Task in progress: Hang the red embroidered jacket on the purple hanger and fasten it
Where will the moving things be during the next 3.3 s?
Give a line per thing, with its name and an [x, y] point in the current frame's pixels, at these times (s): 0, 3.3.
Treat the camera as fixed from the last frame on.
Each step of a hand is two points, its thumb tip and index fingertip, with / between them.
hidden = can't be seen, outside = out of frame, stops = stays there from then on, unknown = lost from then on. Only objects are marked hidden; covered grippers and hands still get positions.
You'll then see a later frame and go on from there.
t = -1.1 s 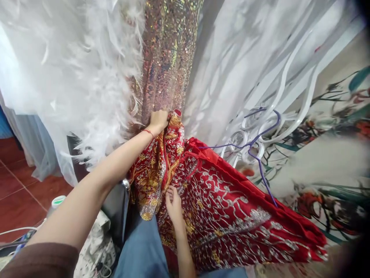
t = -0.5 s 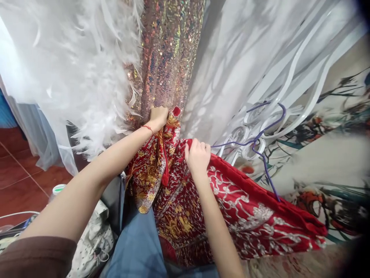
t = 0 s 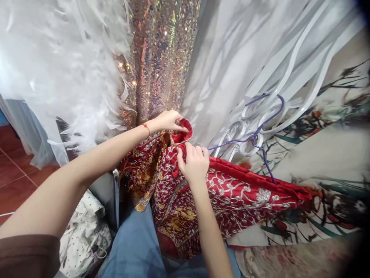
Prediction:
red and gold embroidered jacket: [147, 164] [176, 131]
right hand: [180, 149]/[184, 143] [208, 88]/[212, 88]

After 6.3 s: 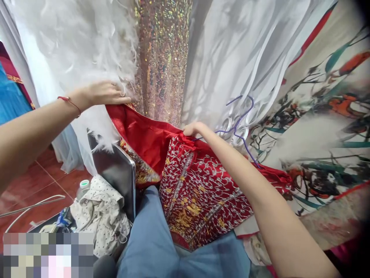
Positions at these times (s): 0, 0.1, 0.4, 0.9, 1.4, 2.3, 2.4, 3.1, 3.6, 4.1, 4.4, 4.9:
red and gold embroidered jacket: [145, 143] [147, 150] [166, 158] [173, 161] [178, 160] [176, 174] [178, 171] [176, 161] [175, 142] [167, 146] [170, 129] [162, 157]
right hand: [187, 138]/[185, 140] [187, 134]/[188, 137] [199, 119]/[199, 116] [212, 129]/[210, 127] unknown

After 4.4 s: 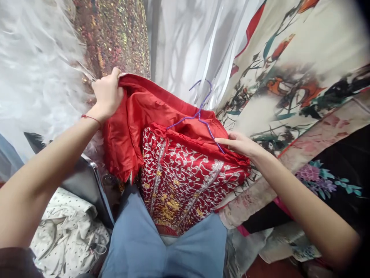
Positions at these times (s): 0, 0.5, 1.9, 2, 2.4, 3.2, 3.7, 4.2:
red and gold embroidered jacket: [136, 120] [132, 151] [149, 134] [150, 128] [162, 120] [176, 136] [209, 140] [187, 164]
left hand: [120, 86]/[119, 77] [150, 125]/[149, 115] unknown
right hand: [215, 140]/[215, 139] [211, 140]/[205, 139] [233, 175]/[236, 172] [227, 186]/[233, 182] [238, 162]/[245, 160] [247, 155]/[256, 159] [300, 158]/[311, 154] [191, 179]/[190, 170]

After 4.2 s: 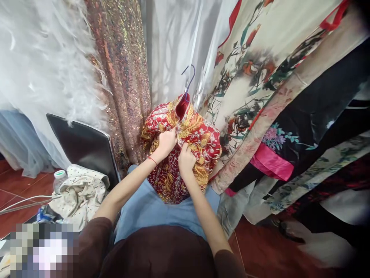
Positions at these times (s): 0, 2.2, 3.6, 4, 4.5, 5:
red and gold embroidered jacket: [182, 139] [180, 147] [178, 147] [182, 143] [177, 142] [184, 141]
left hand: [173, 134]/[173, 131] [144, 125]/[145, 128] [146, 109]/[142, 118] [189, 158]/[186, 156] [178, 167]/[179, 170] [173, 157]/[173, 156]
right hand: [186, 151]/[185, 145] [167, 146]/[172, 142] [165, 168]/[164, 171] [212, 134]/[210, 132] [221, 135]/[219, 134] [227, 132]/[231, 136]

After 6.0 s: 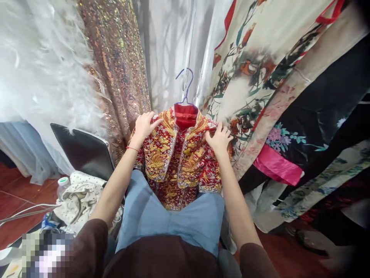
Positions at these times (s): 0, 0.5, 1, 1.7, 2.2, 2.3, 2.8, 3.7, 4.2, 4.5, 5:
red and gold embroidered jacket: [180, 148] [183, 149] [181, 148] [184, 148] [186, 144] [187, 145] [188, 144] [186, 142] stops
left hand: [163, 120]/[155, 120] [162, 120]/[155, 123] [162, 122]/[157, 124] [163, 123]/[158, 121] [163, 187]/[169, 193] [163, 186]/[169, 192] [168, 189]/[168, 191] [171, 189]/[171, 189] stops
right hand: [207, 131]/[219, 121] [179, 177]/[177, 177] [177, 180]/[178, 182] [176, 179]/[175, 177] [175, 185]/[177, 179] [174, 185]/[176, 181] [172, 186]/[173, 185] [172, 189]/[174, 188] stops

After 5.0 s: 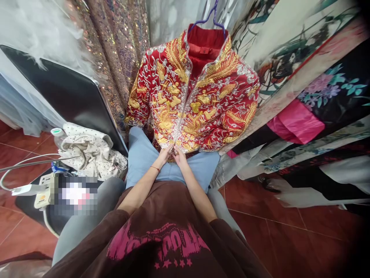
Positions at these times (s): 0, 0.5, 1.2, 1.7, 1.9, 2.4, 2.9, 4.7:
red and gold embroidered jacket: [193, 94] [193, 94] [194, 94] [195, 92] [194, 91] [194, 92] [193, 93] [189, 102]
left hand: [174, 144]/[173, 146] [173, 143]/[173, 146] [176, 147]/[174, 145] [170, 138]/[171, 140] [169, 136]/[171, 141] [170, 133]/[173, 139] [172, 134]/[168, 147] [174, 148]/[172, 151]

